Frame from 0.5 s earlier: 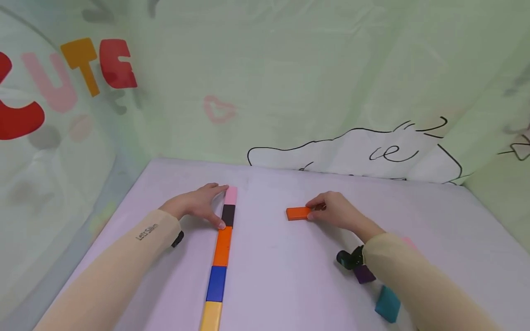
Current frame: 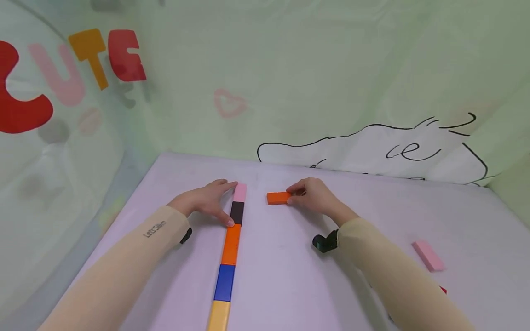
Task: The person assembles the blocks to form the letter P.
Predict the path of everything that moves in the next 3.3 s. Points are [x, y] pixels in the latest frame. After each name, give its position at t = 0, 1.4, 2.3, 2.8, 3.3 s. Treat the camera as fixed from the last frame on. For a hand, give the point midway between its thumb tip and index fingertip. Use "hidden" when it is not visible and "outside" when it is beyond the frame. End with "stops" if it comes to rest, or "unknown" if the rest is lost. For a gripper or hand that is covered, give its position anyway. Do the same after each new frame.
small orange block: [278, 198] [258, 192] stops
right hand: [300, 197] [279, 190] [278, 190] [278, 190] [300, 191]

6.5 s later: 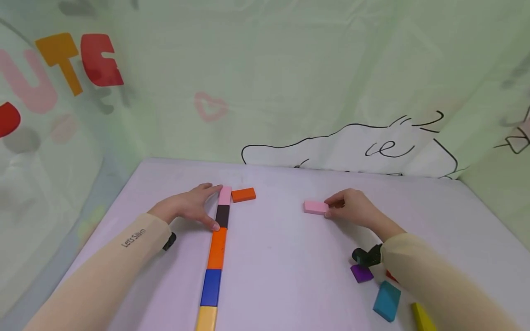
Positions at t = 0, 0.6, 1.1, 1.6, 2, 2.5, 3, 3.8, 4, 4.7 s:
long pink block: [316, 208] [284, 198] [272, 195] [269, 195] stops
right hand: [337, 208] [306, 200] [294, 198] stops

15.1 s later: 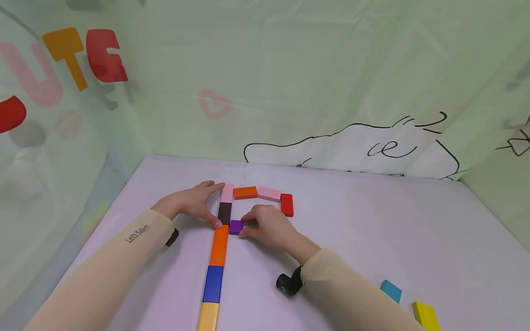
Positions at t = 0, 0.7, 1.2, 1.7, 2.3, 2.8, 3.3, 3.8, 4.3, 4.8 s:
teal block: [391, 291] [391, 291] [391, 291] [389, 296] [387, 300] [387, 299] [386, 297] [384, 309] [364, 293] [305, 251]
right hand: [253, 227] [252, 228] [252, 228] [282, 235] [392, 282] [401, 298] [402, 303] [406, 308] [386, 294] [329, 254]

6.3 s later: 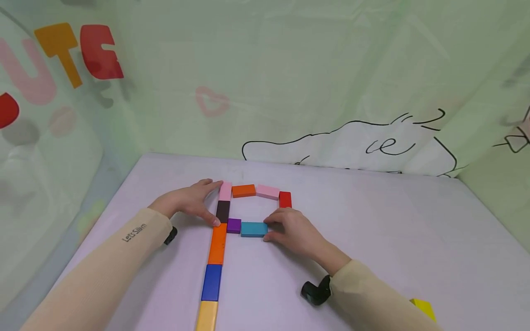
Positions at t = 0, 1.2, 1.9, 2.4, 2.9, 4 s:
bright yellow block: [424, 309] [424, 309] [424, 309] [439, 328] [433, 324] [321, 252]
right hand: [277, 230] [285, 231] [410, 286] [439, 319] [442, 318] [330, 254]

